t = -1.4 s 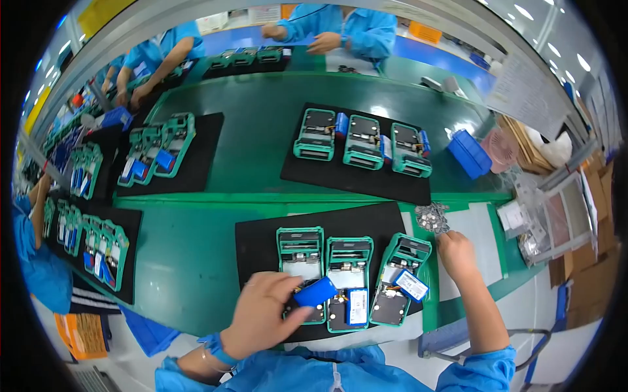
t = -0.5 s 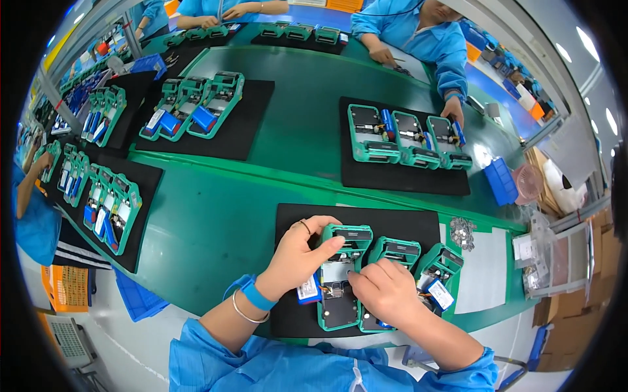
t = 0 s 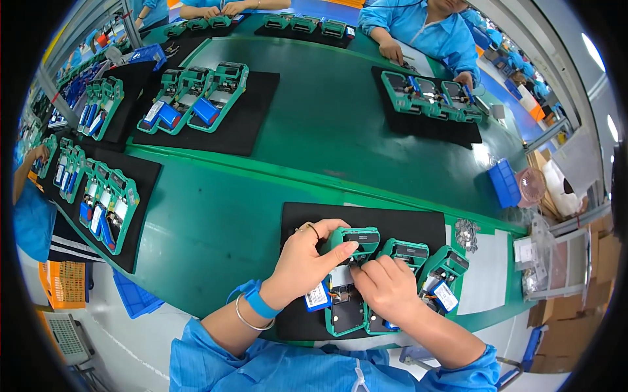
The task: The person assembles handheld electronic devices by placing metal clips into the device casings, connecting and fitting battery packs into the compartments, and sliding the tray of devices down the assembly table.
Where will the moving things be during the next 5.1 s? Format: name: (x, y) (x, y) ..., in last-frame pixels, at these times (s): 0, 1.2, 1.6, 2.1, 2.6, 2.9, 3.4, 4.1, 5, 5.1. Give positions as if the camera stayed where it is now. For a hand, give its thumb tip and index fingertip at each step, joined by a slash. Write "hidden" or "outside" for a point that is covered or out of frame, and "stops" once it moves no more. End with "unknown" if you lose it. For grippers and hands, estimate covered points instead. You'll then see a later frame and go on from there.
green device casing: (347, 281) (346, 279) (343, 276) (331, 274) (323, 266) stops
green device casing: (396, 276) (396, 276) (396, 276) (396, 276) (390, 268) (394, 263) (394, 263) (388, 267) stops
blue battery pack: (391, 324) (391, 324) (391, 324) (391, 324) (391, 324) (393, 293) (354, 291) (362, 282) stops
left hand: (352, 247)/(345, 229) (347, 244)/(340, 223) (339, 245)/(333, 214) (345, 258)/(352, 212) (390, 240)/(389, 217) (386, 313)/(397, 282) (349, 313)/(348, 291) (370, 324)/(394, 293) (376, 322)/(395, 293) (376, 323)/(395, 293)
right hand: (364, 282)/(358, 272) (361, 272)/(363, 271) (361, 267)/(363, 265) (448, 277)/(459, 252) (456, 232)/(453, 223) (467, 250)/(470, 247) (462, 264)/(463, 263) (473, 264)/(474, 263) (403, 276)/(399, 264) (403, 275)/(398, 263)

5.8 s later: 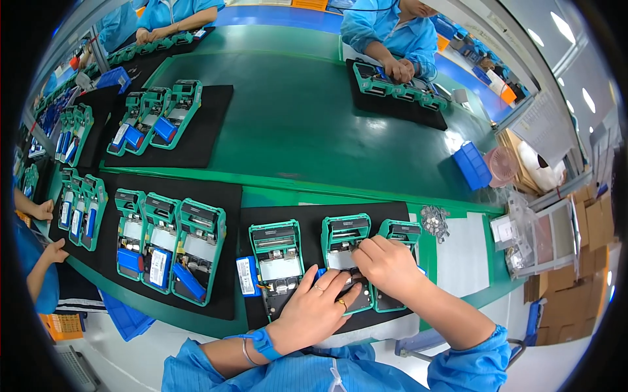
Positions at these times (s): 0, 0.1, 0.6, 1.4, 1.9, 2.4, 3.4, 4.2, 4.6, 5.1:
left hand: (344, 318)/(359, 288) (344, 319)/(359, 288) (345, 317)/(357, 287) (396, 282)/(403, 264) (370, 316)/(386, 289) (386, 308)/(396, 280) stops
right hand: (365, 265)/(365, 260) (363, 264)/(363, 259) (361, 257)/(364, 254) (435, 243)/(435, 238) (436, 251)/(438, 249) (439, 253)/(439, 251) (401, 268)/(399, 257) (406, 260)/(410, 260) (404, 260)/(407, 258) (400, 261)/(401, 256)

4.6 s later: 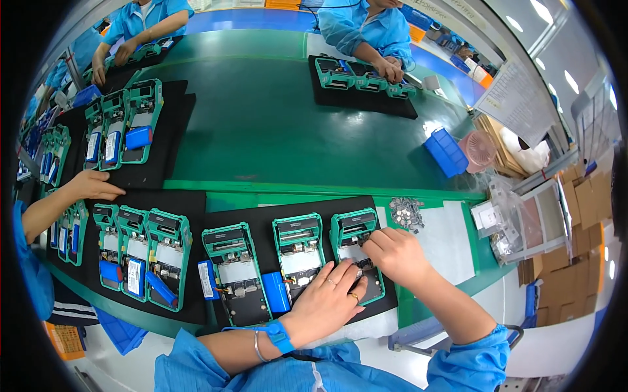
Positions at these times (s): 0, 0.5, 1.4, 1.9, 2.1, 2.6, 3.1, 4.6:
black foam tray: (296, 265) (296, 265) (296, 265) (291, 265) (292, 262) (287, 221) (281, 120) (347, 91)
green device casing: (237, 273) (237, 273) (237, 273) (237, 273) (237, 273) (244, 253) (305, 136) (385, 87)
green device casing: (300, 261) (300, 261) (300, 261) (300, 261) (300, 261) (296, 217) (282, 102) (353, 81)
green device casing: (356, 255) (356, 255) (358, 255) (354, 256) (354, 256) (342, 195) (269, 77) (319, 74)
blue battery pack: (208, 279) (208, 279) (208, 279) (208, 279) (208, 279) (220, 271) (325, 154) hidden
blue battery pack: (276, 292) (276, 292) (276, 292) (276, 292) (276, 292) (285, 254) (306, 105) hidden
blue battery pack: hidden hidden hidden (337, 290) (337, 290) (339, 233) (292, 77) hidden
black foam tray: (142, 255) (142, 255) (142, 255) (142, 255) (142, 255) (142, 255) (142, 255) (206, 248)
green device casing: (109, 246) (109, 246) (109, 246) (109, 246) (109, 246) (109, 246) (109, 246) (164, 246)
green device casing: (134, 253) (134, 253) (134, 253) (134, 253) (134, 253) (134, 253) (134, 253) (201, 251)
green device casing: (169, 260) (169, 260) (169, 260) (169, 260) (169, 260) (169, 260) (169, 260) (238, 255)
blue battery pack: (111, 271) (111, 271) (111, 271) (111, 271) (111, 271) (111, 271) (111, 271) (163, 275)
blue battery pack: (135, 277) (135, 277) (135, 277) (135, 277) (135, 277) (135, 277) (135, 277) (204, 275)
blue battery pack: (161, 288) (161, 288) (161, 288) hidden hidden hidden hidden (235, 284)
left hand: (361, 310)/(365, 280) (361, 309)/(364, 280) (361, 309)/(365, 279) (274, 204)/(267, 200) (278, 207)/(269, 206) (254, 174)/(249, 178) (246, 122)/(247, 130) (141, 242)/(128, 247)
right hand: (374, 256)/(376, 253) (369, 257)/(370, 252) (374, 251)/(375, 249) (361, 340)/(346, 332) (359, 342)/(338, 327) (370, 284)/(354, 259) (356, 246)/(347, 235) (354, 241)/(349, 237)

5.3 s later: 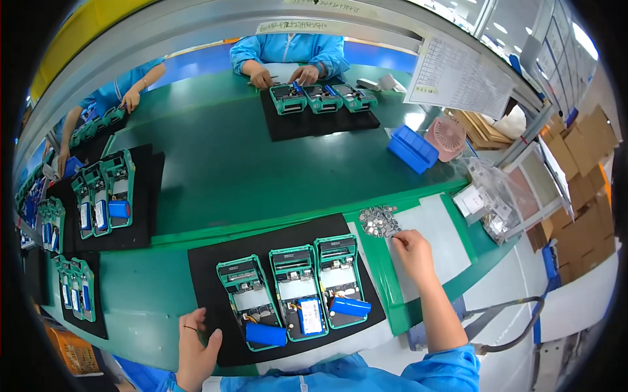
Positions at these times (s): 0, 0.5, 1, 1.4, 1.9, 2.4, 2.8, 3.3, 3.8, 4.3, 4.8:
green device casing: (250, 302) (250, 302) (249, 301) (245, 308) (241, 308) (242, 309) (238, 309) (216, 299) (218, 300) (216, 300) (210, 298)
blue battery pack: (266, 335) (269, 336) (171, 315) stops
small blue plastic bin: (412, 149) (412, 149) (412, 149) (412, 149) (412, 149) (412, 149) (412, 149) (412, 149) (404, 147) (191, 136) (155, 123)
left hand: (219, 334)/(206, 311) (282, 346)/(273, 323) (219, 276)/(217, 255) (228, 284)/(218, 262) (228, 285)/(217, 262) (227, 285)/(215, 262) (228, 288)/(210, 260) (203, 292)/(179, 249) (214, 306)/(183, 277) (215, 305)/(185, 277) (204, 310)/(184, 278)
right hand: (399, 239)/(398, 235) (395, 245)/(397, 246) (398, 244)/(399, 245) (271, 311)/(260, 307) (262, 308)/(250, 300) (260, 308)/(249, 300) (258, 302)/(252, 296) (398, 225)/(397, 221) (404, 170)/(409, 159) (233, 172)/(230, 142) (368, 220)/(366, 214)

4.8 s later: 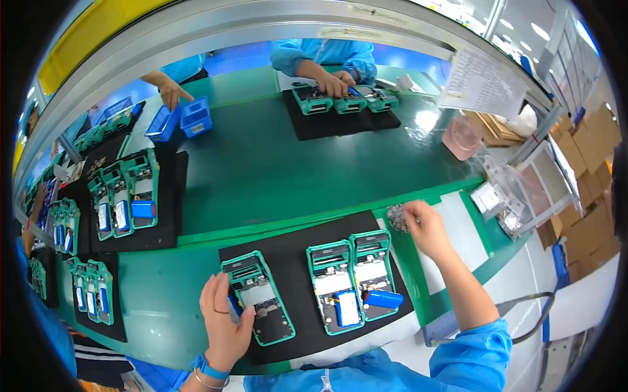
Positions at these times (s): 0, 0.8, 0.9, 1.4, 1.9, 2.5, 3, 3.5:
green device casing: (335, 287) (335, 287) (335, 287) (318, 287) (317, 283) (319, 283) (317, 283) (310, 285)
left hand: (250, 310)/(232, 279) (303, 336)/(296, 314) (317, 339)/(313, 310) (338, 337)/(330, 307) (332, 337)/(334, 309) (337, 334)/(338, 307) (335, 335)/(336, 310) (326, 338)/(325, 313)
right hand: (406, 216)/(404, 210) (406, 236)/(410, 234) (409, 240)/(412, 240) (413, 249)/(414, 248) (355, 286)/(350, 281) (344, 286)/(338, 279) (336, 283)/(334, 277) (367, 251)/(369, 249)

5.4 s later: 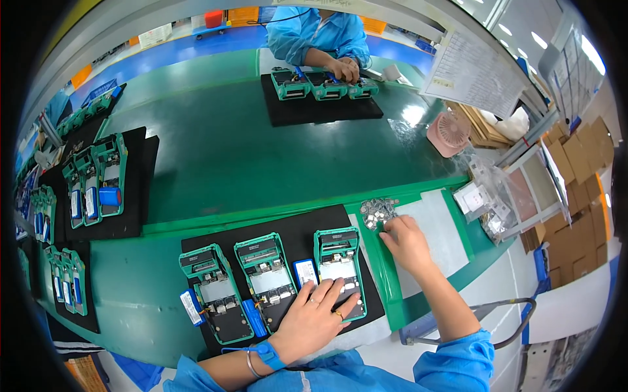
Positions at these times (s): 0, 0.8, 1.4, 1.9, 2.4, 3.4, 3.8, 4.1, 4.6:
left hand: (345, 326)/(358, 296) (344, 326)/(357, 298) (341, 327)/(353, 299) (342, 326)/(353, 299) (348, 324)/(360, 299) (355, 325)/(355, 300) (357, 324)/(352, 308) (357, 323)/(353, 308) (347, 331)/(346, 301)
right hand: (385, 237)/(387, 227) (387, 243)/(388, 237) (365, 250)/(363, 221) (384, 232)/(383, 212) (412, 218)/(414, 217) (366, 279)/(360, 271) (360, 283)/(358, 279) (361, 281)/(361, 279) (360, 275)/(365, 273)

